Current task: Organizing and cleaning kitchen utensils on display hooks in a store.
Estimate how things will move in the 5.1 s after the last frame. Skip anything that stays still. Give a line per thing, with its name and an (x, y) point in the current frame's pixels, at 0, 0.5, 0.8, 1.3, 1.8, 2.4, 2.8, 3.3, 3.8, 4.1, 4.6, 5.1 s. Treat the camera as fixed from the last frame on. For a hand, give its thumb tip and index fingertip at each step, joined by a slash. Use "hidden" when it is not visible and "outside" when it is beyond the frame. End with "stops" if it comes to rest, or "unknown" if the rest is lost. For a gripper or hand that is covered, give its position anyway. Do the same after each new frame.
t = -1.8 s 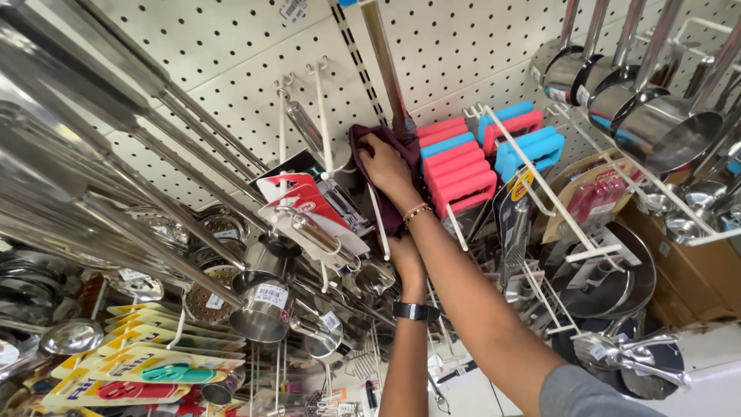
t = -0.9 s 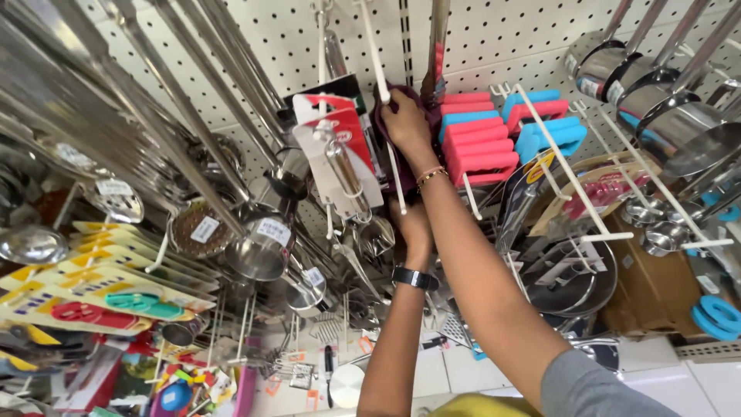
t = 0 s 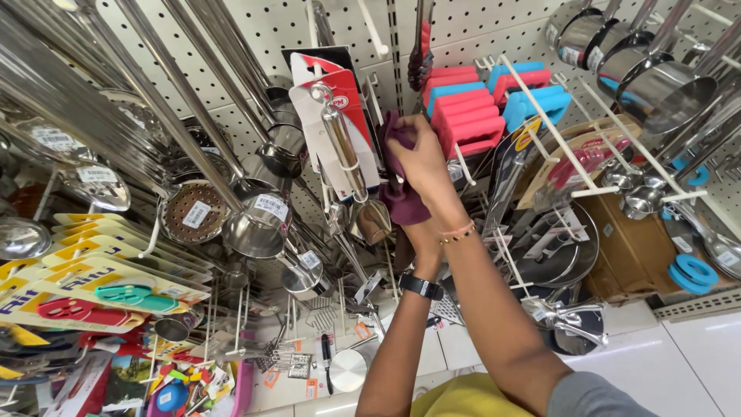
purple cleaning cloth: (402, 180) (418, 208) (409, 213) (446, 287) (469, 284) (476, 270) (478, 269) (471, 295) (511, 350) (572, 377) (661, 395) (717, 378)
left hand: (433, 203)/(422, 190) (436, 223)/(431, 210) (434, 246)/(434, 235) (412, 306)/(421, 305) (451, 286)/(452, 283) (442, 255)/(449, 253) (444, 258)/(454, 248) (438, 265)/(445, 246) (486, 308)/(497, 294) (550, 329)/(556, 317) (649, 351)/(640, 338) (673, 319)/(673, 333)
right hand: (389, 141)/(395, 127) (414, 189)/(407, 168) (406, 200)/(406, 179) (486, 279)/(474, 254) (472, 302)/(468, 247) (467, 279)/(466, 250) (465, 281)/(466, 251) (465, 309)/(475, 259) (501, 363)/(521, 312) (555, 381)/(571, 337) (653, 382)/(661, 356) (726, 367)/(730, 350)

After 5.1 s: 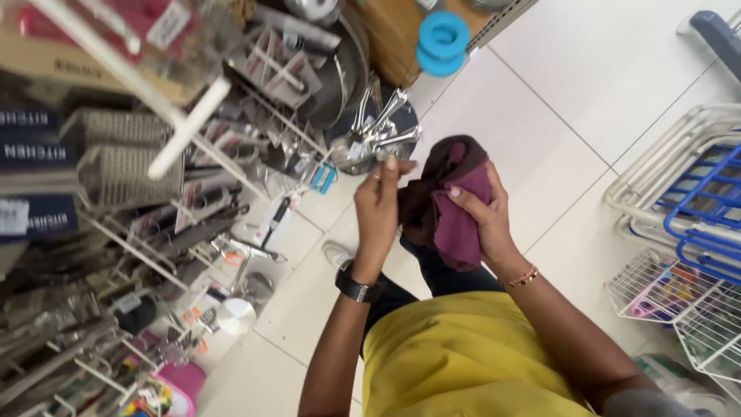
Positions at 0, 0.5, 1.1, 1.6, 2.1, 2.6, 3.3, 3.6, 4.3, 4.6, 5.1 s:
purple cleaning cloth: (449, 203) (470, 176) (458, 227) (468, 254) (478, 252) (464, 225) (372, 248) (396, 241) (414, 231) (400, 214) (374, 149)
wide steel serving spoon: hidden hidden hidden hidden (393, 150) (411, 175) (335, 161) (318, 182) (324, 235) (319, 263) (311, 230)
left hand: (393, 162)/(410, 164) (452, 176)/(449, 148) (406, 203)/(411, 198) (393, 148)/(385, 135) (387, 146)/(388, 138) (411, 183)/(407, 179) (340, 221)/(339, 197) (337, 256)/(318, 214) (340, 279)/(338, 273) (317, 290)/(308, 289) (324, 282)/(300, 271)
right hand: (451, 191)/(460, 151) (473, 168)/(483, 129) (455, 210)/(461, 186) (471, 241)/(478, 218) (481, 237)/(488, 219) (474, 216)/(488, 187) (359, 246)/(358, 184) (378, 230)/(361, 187) (391, 229)/(362, 215) (383, 176)/(387, 142) (396, 176)/(387, 173)

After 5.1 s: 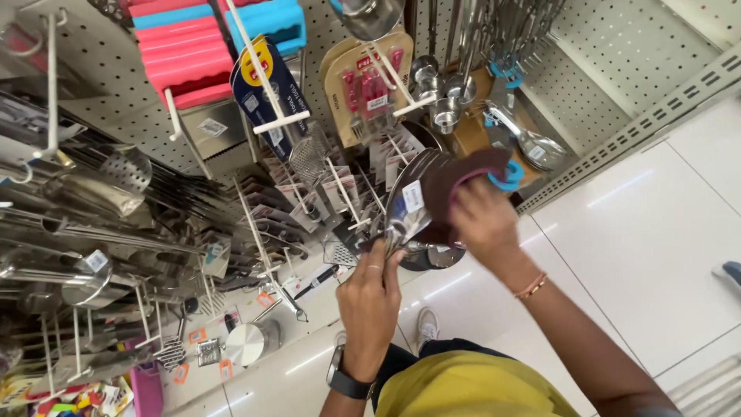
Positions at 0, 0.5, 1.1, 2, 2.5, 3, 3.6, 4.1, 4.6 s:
purple cleaning cloth: (454, 191) (453, 198) (501, 234) (438, 276) (429, 277) (429, 305) (443, 240) (407, 253) (407, 253)
wide steel serving spoon: (405, 211) (397, 204) (452, 194) (436, 194) (383, 231) (354, 272) (332, 260) (302, 279) (95, 262)
left hand: (397, 253)/(381, 241) (407, 246)/(389, 228) (443, 258)/(416, 212) (422, 273)/(415, 241) (358, 236)/(346, 217) (328, 258)/(323, 258) (303, 271)/(293, 264) (274, 321)/(286, 300) (34, 241)/(26, 211)
right hand: (461, 217)/(457, 209) (449, 237)/(429, 220) (508, 251)/(528, 182) (426, 246)/(444, 183) (409, 253)/(413, 208) (417, 303)/(408, 271) (438, 225)/(437, 202) (312, 200)/(298, 204) (85, 223)/(86, 209)

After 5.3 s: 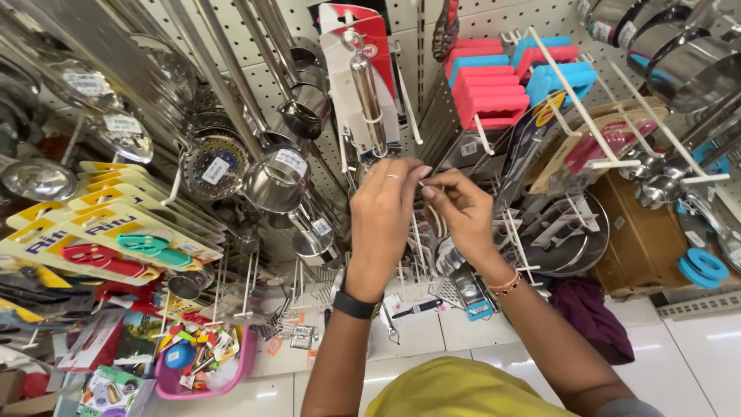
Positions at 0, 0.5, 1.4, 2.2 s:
wide steel serving spoon: (435, 226) (431, 225) (424, 232) (410, 195)
left hand: (419, 170)/(416, 166) (417, 169)/(411, 166) (417, 145)/(410, 125) (395, 187)/(387, 161)
right hand: (430, 192)/(426, 183) (434, 176)/(426, 173) (429, 139)/(426, 137) (427, 166)/(433, 144)

